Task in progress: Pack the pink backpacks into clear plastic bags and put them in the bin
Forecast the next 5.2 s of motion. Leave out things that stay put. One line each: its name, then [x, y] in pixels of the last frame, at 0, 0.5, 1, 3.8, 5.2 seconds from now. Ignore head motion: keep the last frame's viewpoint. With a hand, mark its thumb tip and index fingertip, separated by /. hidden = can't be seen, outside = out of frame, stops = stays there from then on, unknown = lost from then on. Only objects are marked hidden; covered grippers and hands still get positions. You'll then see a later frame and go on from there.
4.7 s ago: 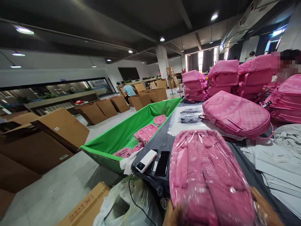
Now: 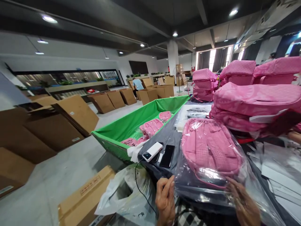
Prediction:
pink backpack: [210, 148] [207, 144] [205, 145] [205, 145] [206, 148]
clear plastic bag: [212, 162] [208, 159] [207, 162] [210, 154] [210, 153]
left hand: [172, 183]/[175, 175] [173, 196]/[178, 187] [173, 190]/[170, 193] [167, 168]/[169, 176] [207, 168]/[203, 171]
right hand: [229, 188]/[224, 181] [211, 168]/[202, 159] outside/[220, 217] [266, 176]/[265, 185] [260, 169]/[261, 178]

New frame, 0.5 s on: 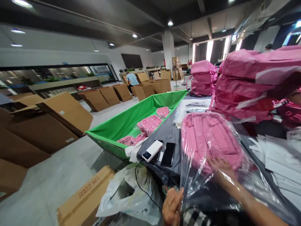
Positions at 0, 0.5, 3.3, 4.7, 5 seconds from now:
clear plastic bag: [212, 157] [211, 160] [214, 152] stops
left hand: [177, 198]/[182, 188] [177, 192]/[173, 194] [169, 169]/[171, 176] [211, 167]/[207, 169] [214, 170]/[207, 173]
right hand: [214, 165]/[204, 157] outside/[228, 217] [272, 172]/[270, 180] [264, 164]/[265, 173] outside

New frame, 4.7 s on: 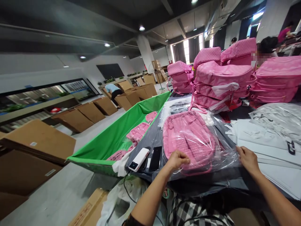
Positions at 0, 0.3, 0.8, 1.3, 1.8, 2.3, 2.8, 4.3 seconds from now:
left hand: [193, 160]/[190, 163] [194, 162]/[189, 166] [195, 162]/[189, 165] [193, 161]/[190, 166] [190, 160]/[191, 162] [190, 161]/[192, 160] [175, 158]/[175, 159] [175, 159]/[174, 162]
right hand: [236, 145]/[239, 152] [274, 154]/[274, 157] outside outside [203, 156]/[208, 156] [206, 162]/[207, 156] [215, 158]/[219, 156] unknown

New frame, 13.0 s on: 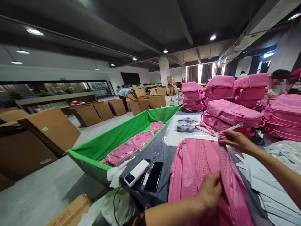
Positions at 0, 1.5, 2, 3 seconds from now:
pink backpack: [207, 185] [211, 202] [210, 187] [208, 194]
left hand: [225, 181]/[230, 190] [194, 148]/[193, 148] [203, 154]/[199, 147] [217, 197]/[211, 196]
right hand: [220, 141]/[223, 139] [207, 152]/[208, 150] [212, 148]/[209, 143] [201, 174]/[197, 167]

